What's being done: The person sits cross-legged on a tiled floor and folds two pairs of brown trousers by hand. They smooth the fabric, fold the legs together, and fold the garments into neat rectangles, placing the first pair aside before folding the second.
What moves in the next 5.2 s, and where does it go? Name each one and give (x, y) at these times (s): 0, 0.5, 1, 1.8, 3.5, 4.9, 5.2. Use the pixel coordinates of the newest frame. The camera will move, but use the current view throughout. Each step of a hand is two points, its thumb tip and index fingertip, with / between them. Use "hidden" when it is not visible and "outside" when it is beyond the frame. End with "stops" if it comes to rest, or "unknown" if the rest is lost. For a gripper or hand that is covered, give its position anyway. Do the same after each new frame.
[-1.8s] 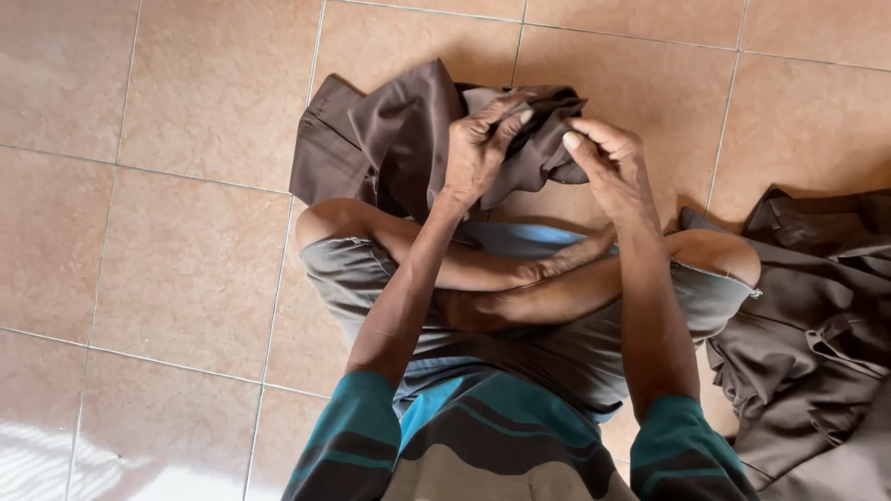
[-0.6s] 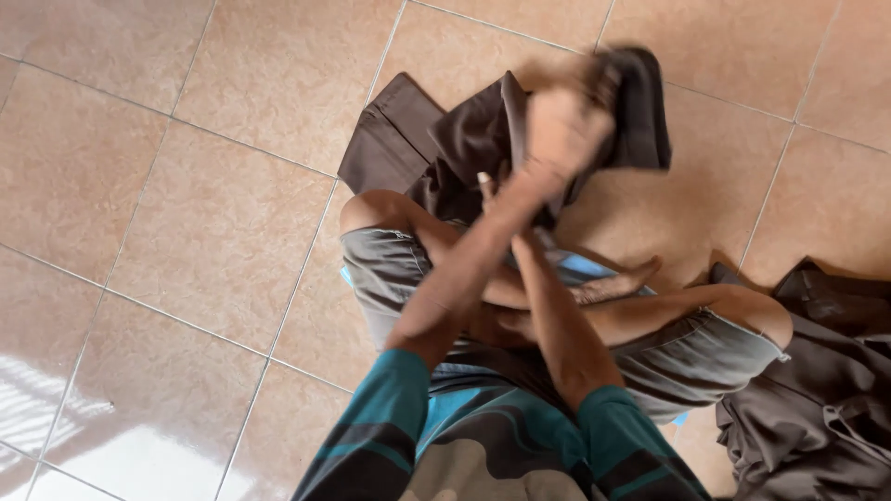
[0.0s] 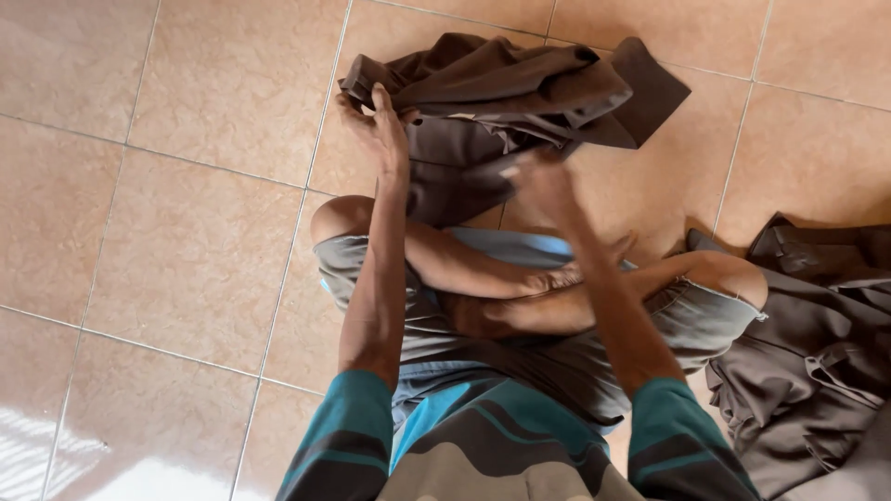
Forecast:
brown trousers: (487, 111) (498, 146) (486, 151) (468, 174) (450, 161) (494, 95) (490, 118)
left hand: (376, 87)/(361, 86) (321, 95)/(321, 112) (312, 113)/(312, 132) (298, 138)/(298, 157) (506, 185)/(506, 143) (354, 140)/(360, 131) (443, 159)/(448, 136)
right hand: (516, 173)/(526, 169) (596, 194)/(608, 183) (589, 142)/(586, 124) (536, 176)/(548, 168) (544, 155)/(534, 159) (595, 174)/(598, 176) (581, 203)/(582, 190)

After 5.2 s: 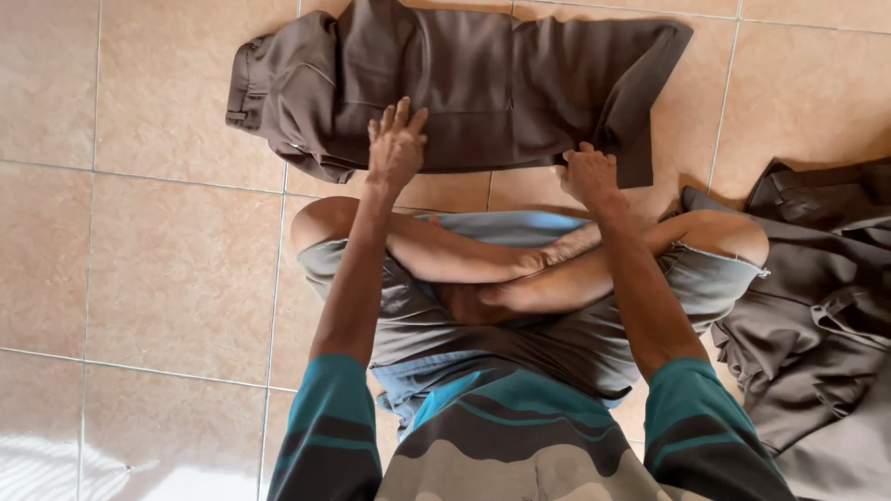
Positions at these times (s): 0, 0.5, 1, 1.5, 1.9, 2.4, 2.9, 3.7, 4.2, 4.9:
brown trousers: (459, 95) (439, 105) (411, 101) (411, 101) (406, 110) (400, 114) (404, 114) (386, 115) (425, 114) (398, 101)
left hand: (416, 144)/(417, 120) (378, 160)/(364, 127) (383, 177)/(354, 143) (405, 163)/(407, 166) (405, 185)/(404, 179) (405, 181)/(404, 174) (423, 189)/(413, 174) (433, 182)/(432, 173) (427, 186)/(424, 169) (404, 141)/(402, 143)
right hand: (564, 172)/(564, 159) (549, 162)/(554, 159) (590, 151)/(603, 147) (600, 140)/(607, 134) (595, 150)/(605, 151) (598, 142)/(605, 142) (598, 139)/(610, 143) (575, 128)/(588, 133) (613, 127)/(658, 114) (494, 115)/(490, 103)

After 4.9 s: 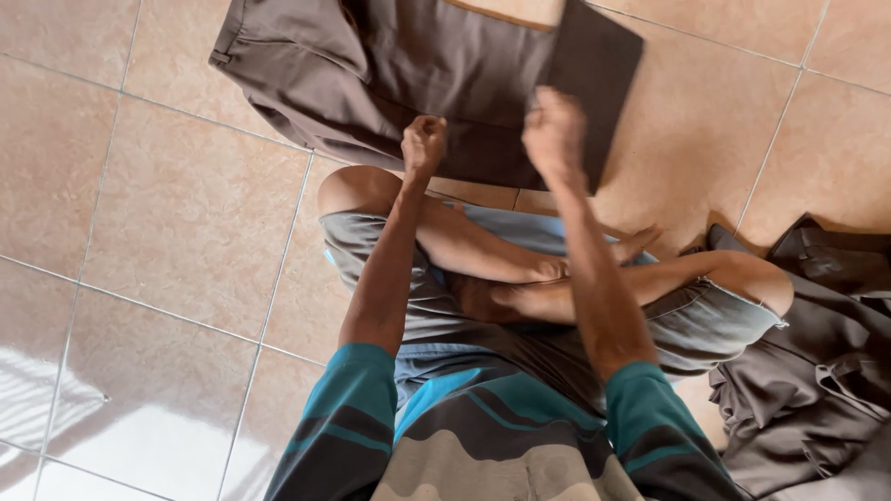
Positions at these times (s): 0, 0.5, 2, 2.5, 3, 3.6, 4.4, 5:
brown trousers: (445, 81) (416, 96) (524, 106) (532, 88) (516, 106) (519, 104) (517, 99) (518, 89)
left hand: (441, 123)/(439, 124) (425, 136)/(419, 138) (358, 95)/(368, 127) (370, 34)/(356, 10) (369, 105)/(382, 149) (378, 99)/(377, 122) (344, 88)/(307, 83) (347, 69)/(330, 65)
right hand: (541, 112)/(539, 100) (551, 131)/(573, 129) (580, 162)/(601, 134) (581, 162)/(602, 134) (575, 165)/(599, 132) stops

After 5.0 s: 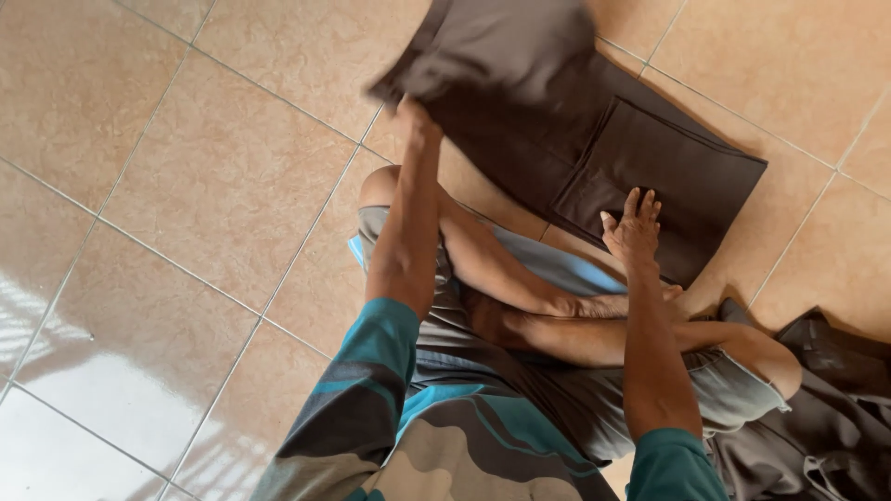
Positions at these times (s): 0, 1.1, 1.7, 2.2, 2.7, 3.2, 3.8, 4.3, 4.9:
brown trousers: (578, 132) (549, 126) (560, 137) (591, 147) (508, 108) (570, 134) (570, 137) (567, 140) (553, 62)
left hand: (423, 77)/(407, 70) (552, 180)/(545, 178) (560, 192)/(553, 169) (582, 216)/(579, 198) (481, 186)/(504, 196) (500, 156)/(497, 158) (470, 147)/(456, 144) (503, 124)/(485, 109) (670, 69)/(689, 84)
right hand: (606, 213)/(639, 190) (702, 229)/(726, 239) (709, 234)/(721, 242) (749, 151)/(761, 164) (578, 141)/(595, 145) (645, 191)/(647, 198) (620, 189)/(659, 174) (606, 184)/(621, 177) unknown

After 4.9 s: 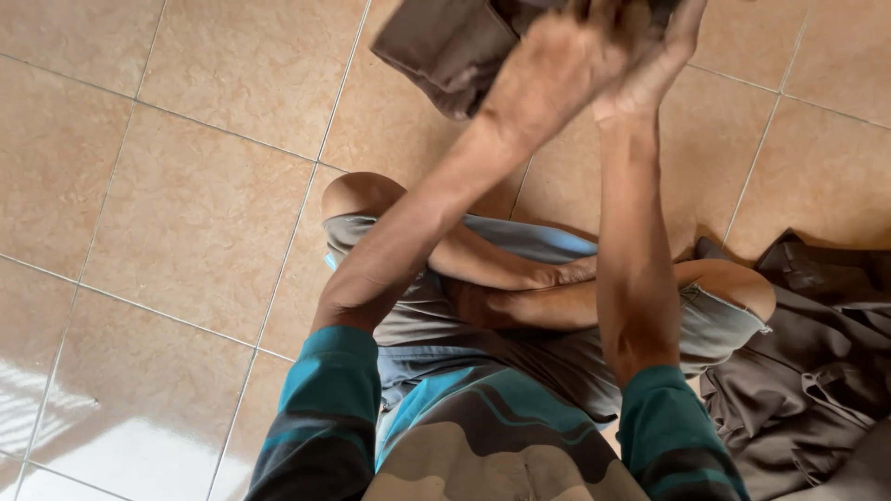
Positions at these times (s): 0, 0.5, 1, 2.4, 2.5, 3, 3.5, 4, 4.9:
brown trousers: (466, 42) (520, 97) (540, 101) (540, 98) (540, 100) (545, 103) (530, 104) (539, 106) (536, 109)
left hand: (575, 27)/(595, 37) (480, 175)/(467, 160) (507, 195)/(507, 196) (445, 98)/(444, 71) (448, 96)/(444, 69) (467, 180)/(457, 165) (433, 149)/(429, 146) (443, 125)/(418, 122) (458, 117)/(436, 101)

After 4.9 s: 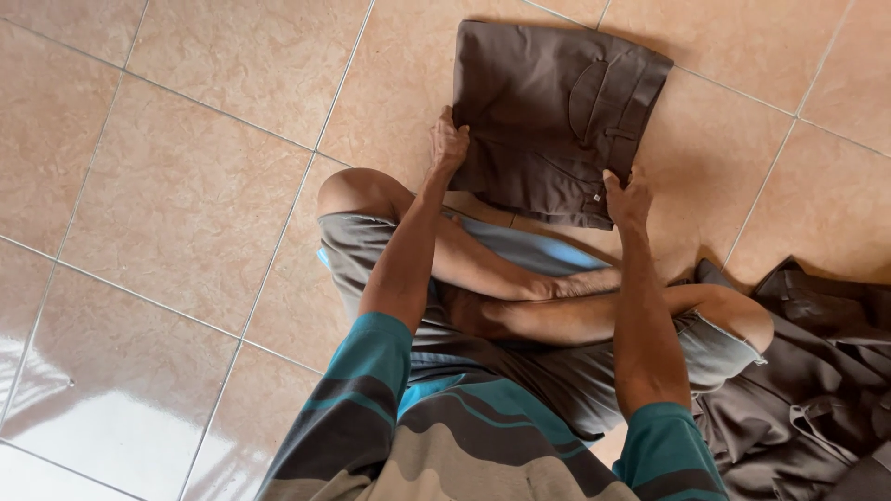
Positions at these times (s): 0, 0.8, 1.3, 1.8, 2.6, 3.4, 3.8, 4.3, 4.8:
brown trousers: (550, 125) (324, 105) (37, 287) (107, 278) (195, 281) hidden hidden hidden hidden
left hand: (468, 124)/(446, 106) (224, 114)/(188, 98) (17, 332)/(21, 342) (131, 341)/(133, 350) (344, 134)/(295, 110) outside outside outside outside
right hand: (606, 169)/(634, 164) (430, 60)/(441, 62) (169, 156)/(170, 145) (213, 195)/(207, 174) (519, 136)/(548, 97) outside outside outside outside

